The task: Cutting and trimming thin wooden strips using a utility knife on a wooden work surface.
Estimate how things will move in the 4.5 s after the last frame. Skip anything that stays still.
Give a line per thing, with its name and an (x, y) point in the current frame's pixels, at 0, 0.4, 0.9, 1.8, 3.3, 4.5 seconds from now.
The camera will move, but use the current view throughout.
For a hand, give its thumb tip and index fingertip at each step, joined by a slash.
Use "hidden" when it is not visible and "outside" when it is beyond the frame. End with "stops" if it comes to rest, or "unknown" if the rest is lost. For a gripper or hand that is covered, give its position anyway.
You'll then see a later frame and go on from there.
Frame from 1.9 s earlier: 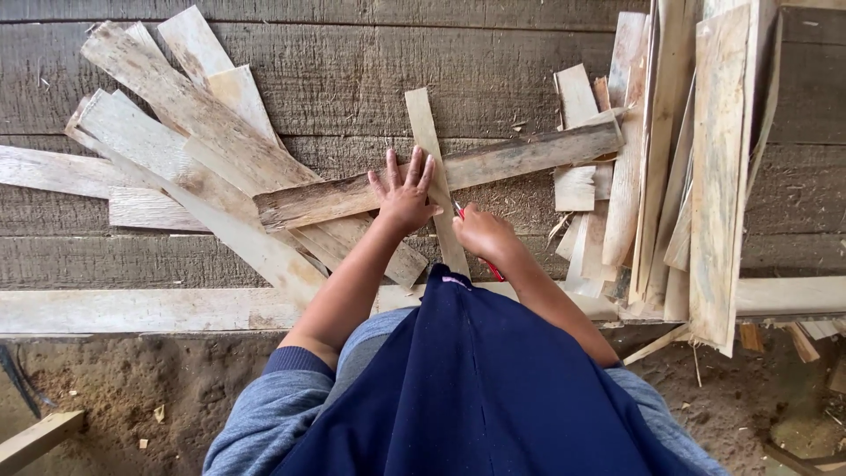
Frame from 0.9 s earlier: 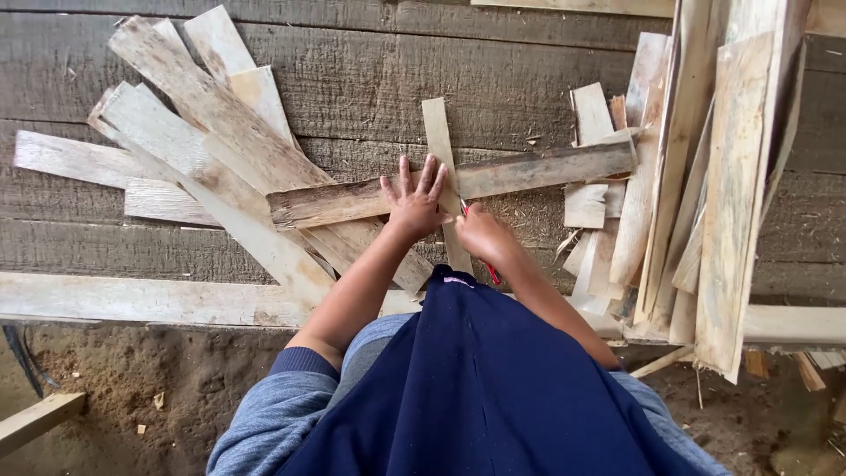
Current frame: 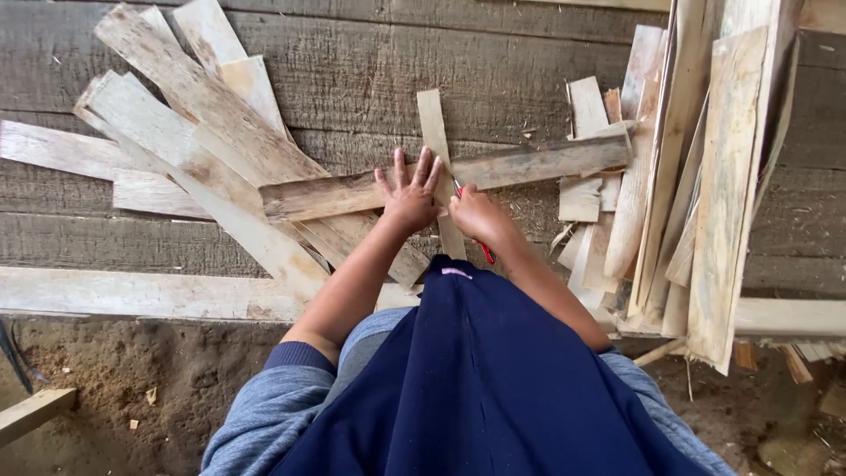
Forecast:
red utility knife: (473, 222) (495, 222) (503, 185) (482, 217) (485, 220) (526, 200)
narrow pale wooden guide strip: (440, 176) (439, 177) (443, 180) (452, 188) (459, 182) (518, 149)
brown weathered wooden strip: (349, 193) (347, 193) (351, 193) (363, 193) (364, 187) (450, 154)
gray-stained wooden strip piece: (541, 163) (541, 163) (552, 149) (626, 154) stops
right hand: (452, 200)/(468, 202) (474, 215)/(490, 211) (492, 182)/(506, 161) (462, 212)/(478, 199) (465, 232)/(483, 214) (515, 205)/(534, 187)

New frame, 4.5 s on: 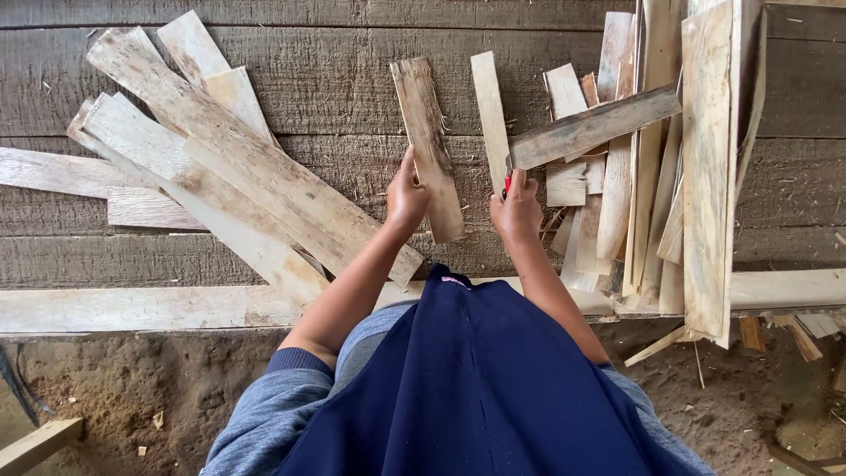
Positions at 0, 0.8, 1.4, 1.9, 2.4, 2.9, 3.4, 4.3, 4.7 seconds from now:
red utility knife: (508, 189) (493, 196) (493, 207) (504, 202) (517, 199) (476, 211) (458, 220) (503, 207) (477, 222)
narrow pale wooden guide strip: (496, 139) (479, 153) (481, 166) (486, 137) (517, 134) (465, 161) (449, 168) (445, 176) (447, 176)
brown weathered wooden strip: (428, 149) (442, 168) (461, 171) (442, 153) (388, 162) (393, 178) (387, 180) stops
left hand: (426, 186)/(413, 143) (436, 191)/(413, 159) (462, 191)/(445, 177) (454, 159)/(438, 133) (400, 180)/(420, 144) (410, 199)/(430, 154) (443, 196)/(440, 151) (446, 200)/(438, 150) (448, 202)/(441, 150)
right hand: (497, 195)/(515, 175) (484, 203)/(498, 186) (477, 210)/(488, 197) (479, 196)/(491, 183) (499, 187)/(512, 179) (455, 212)/(482, 181) (446, 223)/(467, 191) (484, 197)/(494, 185) (460, 220)/(467, 208)

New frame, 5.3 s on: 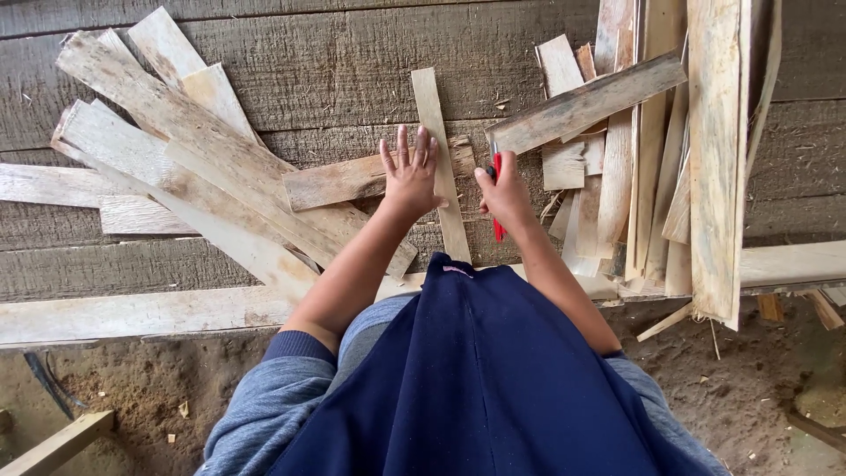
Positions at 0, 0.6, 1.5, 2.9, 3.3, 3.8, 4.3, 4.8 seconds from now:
red utility knife: (497, 188) (465, 191) (471, 196) (468, 198) (465, 199) (475, 245) (464, 200) (471, 229)
left hand: (446, 201)/(432, 141) (445, 203)/(433, 142) (443, 205)/(434, 142) (442, 210)/(433, 146) (437, 193)/(432, 147) (434, 195)/(433, 149) (444, 183)/(436, 151) (432, 183)/(434, 150)
right hand: (479, 171)/(490, 163) (446, 177)/(463, 162) (456, 184)/(470, 177) (450, 182)/(470, 173) (443, 178)/(462, 161) (442, 223)/(466, 217) (442, 180)/(461, 168) (442, 212)/(465, 200)

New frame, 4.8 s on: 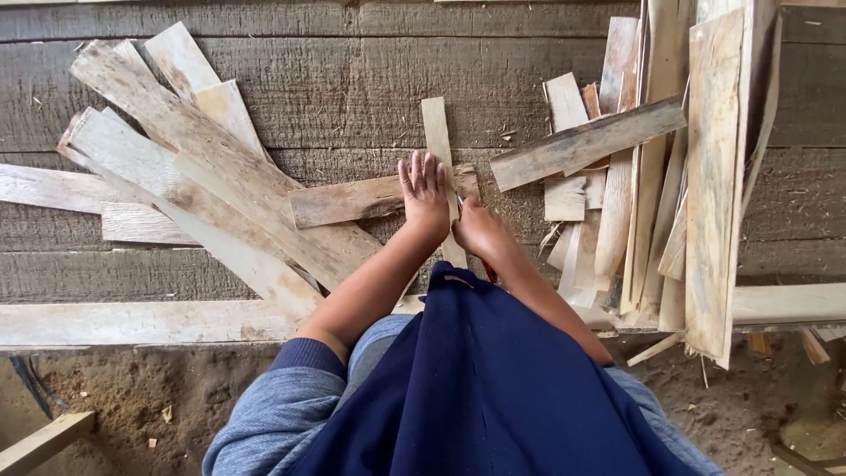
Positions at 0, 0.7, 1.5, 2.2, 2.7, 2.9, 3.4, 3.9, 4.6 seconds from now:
red utility knife: (476, 239) (475, 212) (482, 225) hidden hidden hidden (520, 207) stops
narrow pale wooden guide strip: (444, 184) (447, 184) (438, 180) (518, 148) (515, 150) (515, 150) (511, 132) (425, 160) (415, 159)
brown weathered wooden strip: (383, 196) (387, 197) (370, 190) (376, 190) (403, 202) (401, 201) (418, 168) (415, 178) (415, 179)
tiny wood sliver: hidden hidden hidden hidden (500, 158) (528, 145) stops
left hand: (439, 194)/(441, 164) (450, 196)/(445, 165) (443, 219)/(434, 156) (432, 185)/(425, 163) (453, 175)/(464, 167) (434, 165)/(448, 153) (394, 152)/(382, 125) (415, 187)/(396, 138) (426, 180)/(406, 143)
right hand: (448, 222)/(471, 212) (454, 193)/(472, 181) (468, 221)/(481, 222) (500, 170)/(517, 156) (476, 153)/(492, 161) (510, 146)/(515, 148) (486, 200)/(497, 174) (449, 222)/(449, 194) (445, 228)/(444, 196)

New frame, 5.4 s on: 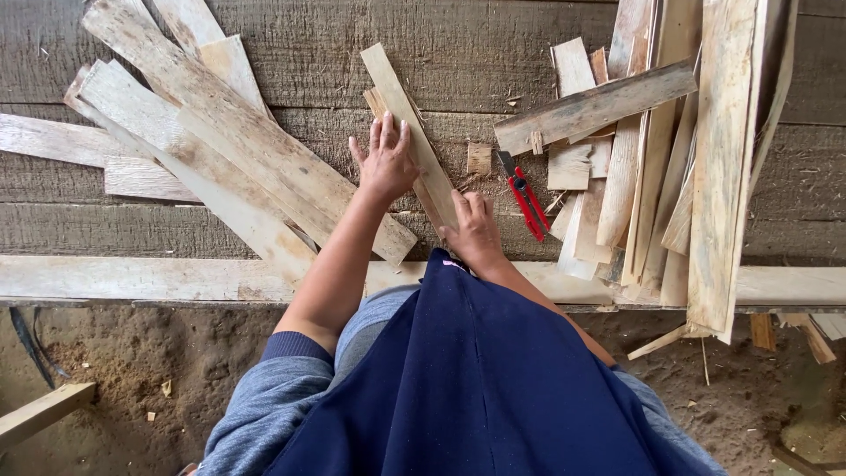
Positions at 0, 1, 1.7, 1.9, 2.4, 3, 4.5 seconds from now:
red utility knife: (525, 194) (525, 194) (525, 194) (508, 183) (489, 186) (361, 81) (366, 94)
left hand: (420, 169)/(405, 122) (419, 175)/(402, 116) (418, 178)/(399, 118) (414, 179)/(396, 119) (414, 183)/(391, 120) (420, 189)/(394, 127) (417, 190)/(392, 126)
right hand: (445, 226)/(453, 191) (448, 235)/(458, 194) (449, 235)/(457, 195) (499, 197)/(502, 175) (499, 192)/(503, 188) (405, 110)/(395, 79) (406, 123)/(402, 95)

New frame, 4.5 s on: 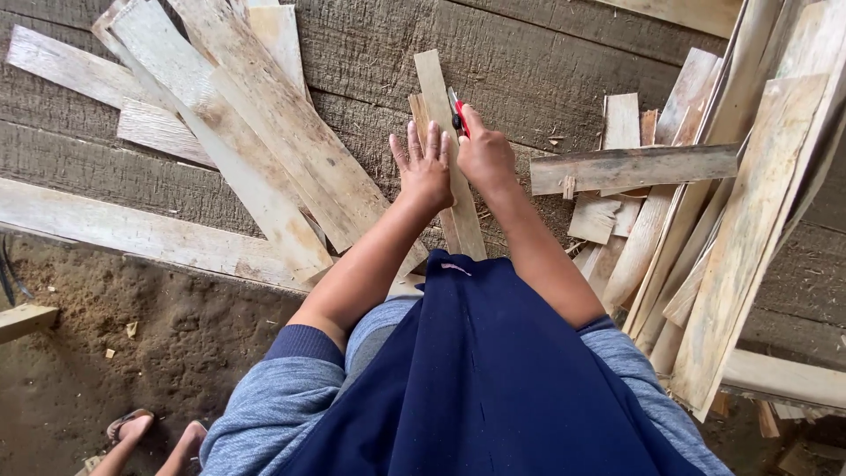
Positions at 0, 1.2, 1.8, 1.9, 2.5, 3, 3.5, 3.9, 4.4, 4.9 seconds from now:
red utility knife: (460, 119) (478, 137) (462, 132) (463, 144) (473, 127) (467, 151) (481, 205) (477, 145) (477, 187) (498, 209)
right hand: (461, 138)/(463, 108) (486, 154)/(484, 123) (467, 155)/(464, 125) (468, 166)/(463, 136) (486, 149)/(483, 116) (473, 175)/(471, 144) (489, 228)/(485, 197) (485, 168)/(483, 137) (486, 210)/(482, 179) (509, 229)/(505, 200)

